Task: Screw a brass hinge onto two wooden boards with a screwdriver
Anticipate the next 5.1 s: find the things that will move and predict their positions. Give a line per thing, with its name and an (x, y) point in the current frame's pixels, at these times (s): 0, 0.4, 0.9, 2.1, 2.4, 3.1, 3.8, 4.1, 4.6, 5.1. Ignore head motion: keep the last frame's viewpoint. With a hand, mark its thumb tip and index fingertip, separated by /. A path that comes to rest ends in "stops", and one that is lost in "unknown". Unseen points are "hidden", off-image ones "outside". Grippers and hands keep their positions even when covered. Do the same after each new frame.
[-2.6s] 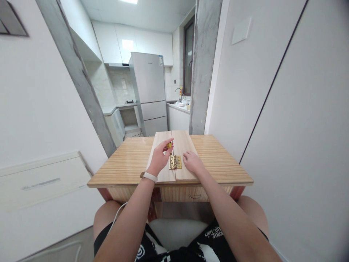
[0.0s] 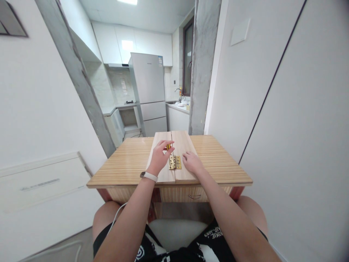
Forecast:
yellow and black screwdriver: (169, 148) (169, 148) (169, 148) (168, 147) (167, 148) (150, 150) (154, 148) (164, 146) (172, 149) (173, 149)
left hand: (172, 148)/(175, 142) (172, 148)/(175, 140) (172, 149)/(174, 141) (170, 149)/(172, 139) (171, 149)/(172, 140) (153, 147)/(149, 139) (157, 147)/(153, 140) (167, 147)/(166, 139) (175, 151)/(174, 143) (175, 151)/(176, 143)
right hand: (183, 157)/(183, 157) (184, 157)/(183, 157) (184, 157)/(183, 157) (178, 159)/(179, 158) (168, 167)/(171, 167) (172, 153)/(170, 154) (183, 152)/(182, 153) (184, 156)/(185, 157) stops

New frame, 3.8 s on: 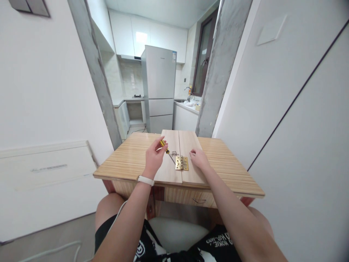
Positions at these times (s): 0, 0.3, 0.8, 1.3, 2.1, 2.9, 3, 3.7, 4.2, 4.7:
yellow and black screwdriver: (165, 147) (176, 146) (183, 150) (184, 150) (185, 152) (185, 151) (186, 151) (189, 152) (190, 153) (188, 152)
left hand: (168, 146)/(164, 138) (179, 147)/(178, 139) (186, 152)/(186, 144) (187, 152)/(188, 144) (187, 153)/(189, 148) (187, 153)/(189, 148) (186, 153)/(190, 148) (188, 154)/(194, 151) (190, 155)/(196, 147) (191, 153)/(194, 147)
right hand: (191, 153)/(190, 154) (192, 158)/(192, 159) stops

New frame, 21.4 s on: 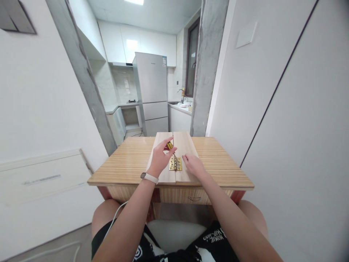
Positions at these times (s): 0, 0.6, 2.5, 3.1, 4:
yellow and black screwdriver: (171, 148) (156, 151) hidden hidden (190, 170)
left hand: (175, 148)/(173, 138) (158, 148)/(153, 141) (168, 167)/(169, 166) (157, 167)/(155, 161) (159, 169)/(159, 165)
right hand: (182, 157)/(184, 161) (177, 166)/(176, 170) unknown

